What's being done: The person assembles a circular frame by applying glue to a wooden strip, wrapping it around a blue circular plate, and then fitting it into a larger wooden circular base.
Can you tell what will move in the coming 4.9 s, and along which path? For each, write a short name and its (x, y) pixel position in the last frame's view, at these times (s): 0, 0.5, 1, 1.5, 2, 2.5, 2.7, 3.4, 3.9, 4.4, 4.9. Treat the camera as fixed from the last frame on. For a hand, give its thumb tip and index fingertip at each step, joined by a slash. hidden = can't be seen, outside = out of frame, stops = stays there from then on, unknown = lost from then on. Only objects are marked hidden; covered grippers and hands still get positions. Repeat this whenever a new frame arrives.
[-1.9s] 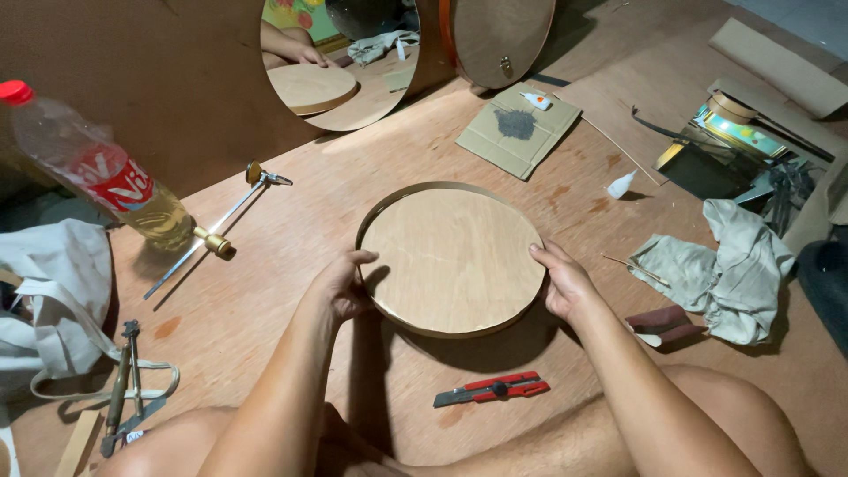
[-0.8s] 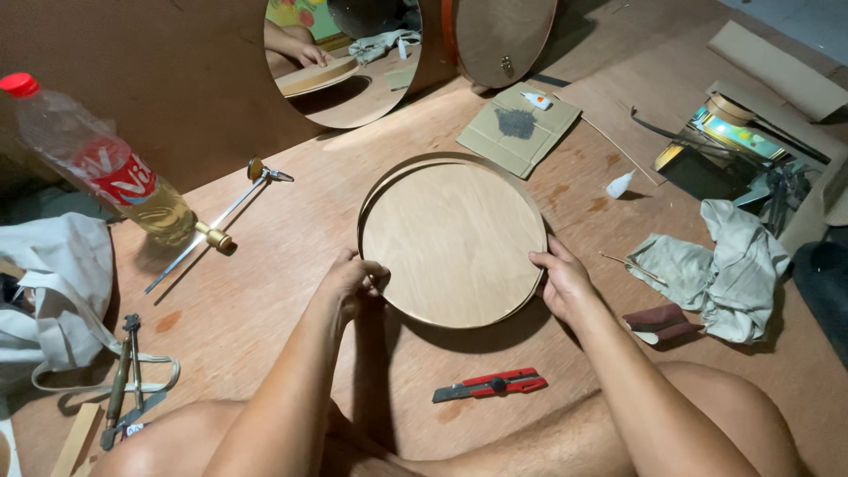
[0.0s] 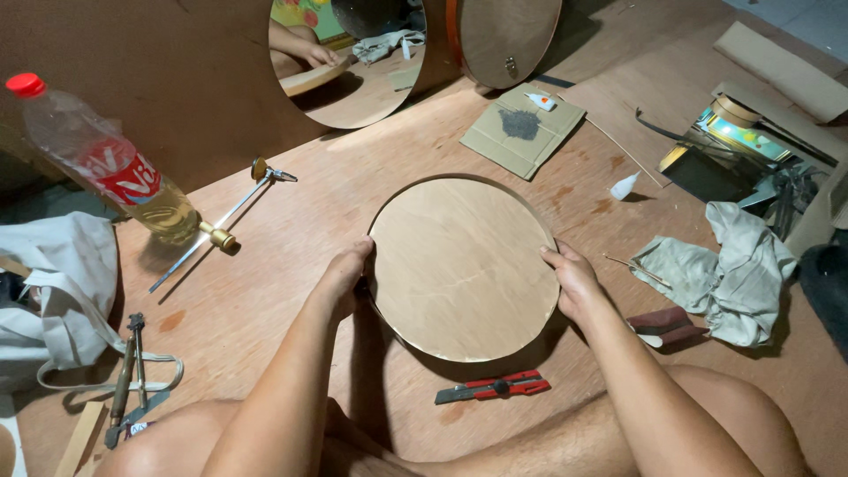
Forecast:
round wooden disc with thin wooden rim: (462, 268) (461, 266) (458, 261) (455, 261) (452, 249) (456, 261) (457, 263) (452, 268) (454, 286) (454, 291) (455, 299)
left hand: (370, 235)/(371, 245) (377, 263)/(376, 265) (386, 264)/(374, 262) (377, 257)/(369, 256) (380, 247)/(374, 235) (380, 267)/(375, 239) (377, 250)/(375, 239) (373, 231)/(371, 235) (372, 226)/(376, 238) (385, 222)/(385, 238) (390, 239)/(387, 241)
right hand: (540, 248)/(542, 234) (543, 247)/(537, 239) (544, 242)/(543, 232) (535, 247)/(544, 230) (545, 239)/(542, 227) (548, 240)/(543, 232) (546, 240)/(542, 232) (539, 243)/(535, 235) (535, 243)/(533, 236) (531, 234)/(530, 228) (529, 232)/(528, 227)

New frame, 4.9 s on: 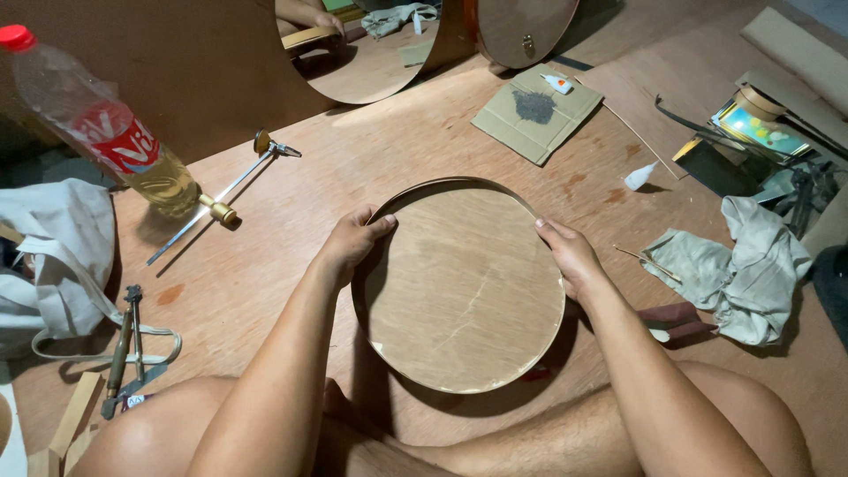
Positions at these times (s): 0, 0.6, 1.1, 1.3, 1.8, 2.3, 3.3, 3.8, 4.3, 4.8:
round wooden disc with thin wooden rim: (460, 285) (461, 298) (464, 304) (465, 305) (464, 281) (488, 219) (465, 254) (466, 248) (469, 259) (469, 264)
left hand: (397, 222)/(393, 223) (399, 212)/(398, 216) (406, 200)/(409, 215) (408, 200)/(410, 220) (390, 176)/(388, 191) (411, 218)/(410, 225) (385, 192)/(386, 206) (382, 199)/(382, 202) (394, 203)/(393, 212) (391, 198)/(394, 208)
right hand: (539, 220)/(538, 215) (526, 216)/(524, 209) (524, 212)/(521, 201) (521, 214)/(517, 203) (539, 206)/(534, 197) (584, 207)/(580, 201) (551, 209)/(550, 198) (555, 215)/(555, 205) (552, 214)/(544, 211) (551, 214)/(549, 208)

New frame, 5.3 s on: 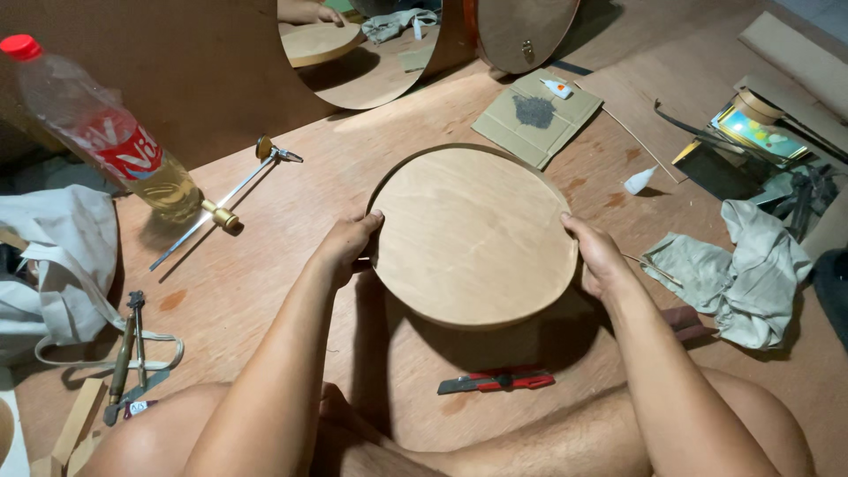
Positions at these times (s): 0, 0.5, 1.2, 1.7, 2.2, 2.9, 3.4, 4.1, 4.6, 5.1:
round wooden disc with thin wooden rim: (473, 236) (469, 219) (462, 197) (467, 232) (468, 249) (476, 236) (469, 241) (462, 259) (473, 238) (477, 265)
left hand: (383, 212)/(384, 220) (376, 220)/(380, 205) (349, 189)/(346, 167) (372, 174)/(378, 177) (381, 188)/(385, 197) (381, 174)/(377, 192) (374, 174)/(370, 195) (379, 187)/(381, 206) (386, 190)/(388, 200) (400, 193)/(399, 200)
right hand: (560, 221)/(555, 218) (564, 206)/(564, 193) (584, 218)/(583, 195) (570, 203)/(539, 204) (566, 200)/(531, 212) (564, 206)/(535, 214) (562, 202)/(532, 210) (547, 215)/(532, 223) (571, 209)/(547, 217) (579, 196)/(551, 206)

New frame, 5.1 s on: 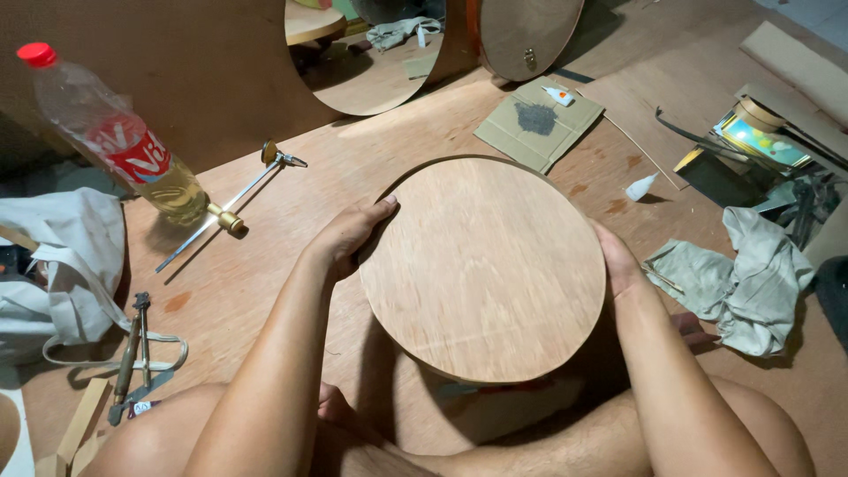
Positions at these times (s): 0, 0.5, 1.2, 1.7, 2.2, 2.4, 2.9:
round wooden disc with thin wooden rim: (482, 269) (478, 252) (478, 269) (472, 271) (470, 276) (471, 280) (477, 241)
left hand: (407, 197)/(405, 204) (400, 200)/(394, 200) (404, 205)/(403, 199) (404, 208)/(403, 202) (395, 205)/(389, 194) stops
right hand: (585, 202)/(556, 211) (568, 201)/(542, 213) (569, 192)/(544, 208) (572, 202)/(549, 218) stops

